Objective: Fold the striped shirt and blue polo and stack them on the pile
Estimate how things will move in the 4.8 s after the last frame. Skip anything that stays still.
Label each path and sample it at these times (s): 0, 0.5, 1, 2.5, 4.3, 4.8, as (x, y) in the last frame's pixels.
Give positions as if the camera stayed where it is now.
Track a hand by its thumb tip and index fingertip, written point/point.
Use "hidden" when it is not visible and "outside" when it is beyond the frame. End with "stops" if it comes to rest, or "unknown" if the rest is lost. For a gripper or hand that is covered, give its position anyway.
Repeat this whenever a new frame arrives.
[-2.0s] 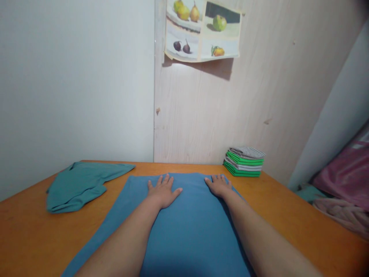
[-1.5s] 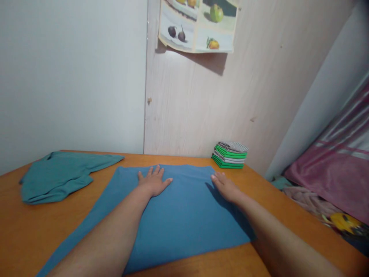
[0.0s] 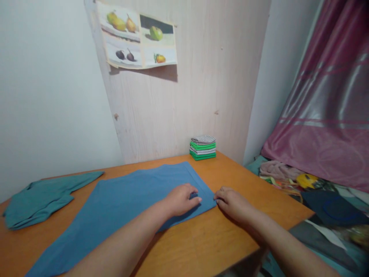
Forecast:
blue polo shirt: (137, 199) (137, 201) (164, 201) (160, 170) (161, 215) (161, 215)
left hand: (201, 201)/(199, 196) (208, 189)/(206, 191) unknown
right hand: (220, 202)/(216, 204) (214, 190)/(211, 188) (160, 235)/(163, 204) (196, 139)/(195, 140) (235, 204)/(231, 200) (199, 208)/(199, 194)

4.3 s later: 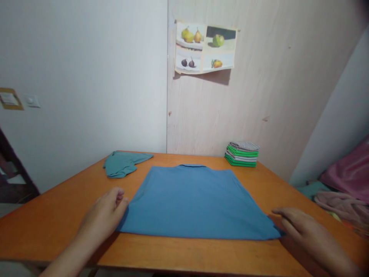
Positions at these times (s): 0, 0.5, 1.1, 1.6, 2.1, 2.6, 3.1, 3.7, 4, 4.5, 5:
left hand: (130, 198)/(126, 197) (168, 211)/(165, 195) (165, 188)/(160, 188) (171, 184)/(165, 178) unknown
right hand: (279, 219)/(273, 214) (232, 209)/(233, 197) (232, 210)/(234, 198) (230, 201)/(234, 193) (222, 188)/(229, 183) (219, 185)/(226, 179) (185, 185)/(191, 175) (181, 183)/(188, 175) (176, 175)/(180, 167) (176, 172)/(178, 174) (182, 171)/(178, 170)

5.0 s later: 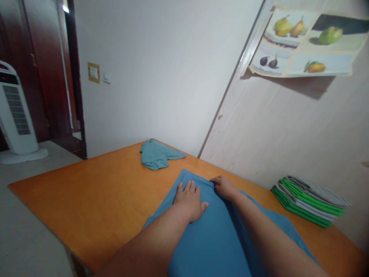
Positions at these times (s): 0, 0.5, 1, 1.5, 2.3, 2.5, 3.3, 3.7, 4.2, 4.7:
right hand: (217, 185)/(210, 182) (217, 182)/(215, 181) (205, 186)/(210, 180) (229, 193)/(239, 190) (267, 221)/(275, 219) (271, 229)/(277, 226) (311, 250)/(312, 248) (288, 259)/(292, 248) (288, 258)/(289, 246) (286, 255)/(289, 244)

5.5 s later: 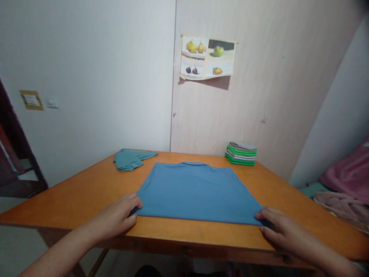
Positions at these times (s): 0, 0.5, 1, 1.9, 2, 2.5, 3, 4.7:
left hand: (132, 215)/(139, 213) (139, 209)/(139, 212) (141, 207)/(140, 212) (135, 209)/(141, 207) (136, 206)/(142, 206) (129, 202)/(127, 207) (150, 167)/(147, 170) (160, 165)/(158, 162)
right hand: (263, 229)/(256, 222) (261, 222)/(256, 220) (260, 218)/(257, 220) (262, 220)/(255, 215) (261, 219)/(256, 217) (275, 213)/(271, 216) (243, 175)/(245, 179) unknown

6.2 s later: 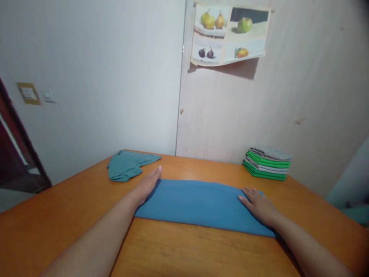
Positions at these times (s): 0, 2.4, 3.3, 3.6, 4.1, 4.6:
right hand: (240, 199)/(243, 190) (250, 190)/(250, 187) (243, 196)/(245, 190) (241, 196)/(244, 188) unknown

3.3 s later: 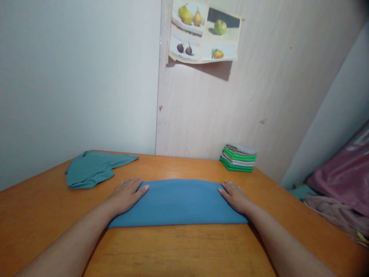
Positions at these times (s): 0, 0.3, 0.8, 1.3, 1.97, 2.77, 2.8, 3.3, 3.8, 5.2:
blue polo shirt: (182, 202) (182, 202) (182, 202) (182, 202) (182, 202) (182, 202) (182, 202) (187, 202) (200, 204) (208, 202)
left hand: (148, 188)/(143, 180) (151, 188)/(146, 180) (166, 202)/(163, 187) (172, 201)/(171, 184) (172, 207)/(171, 189) (131, 194)/(120, 195) (132, 195)/(120, 195) (134, 193)/(130, 192) (164, 185)/(163, 180) (187, 199)/(180, 189)

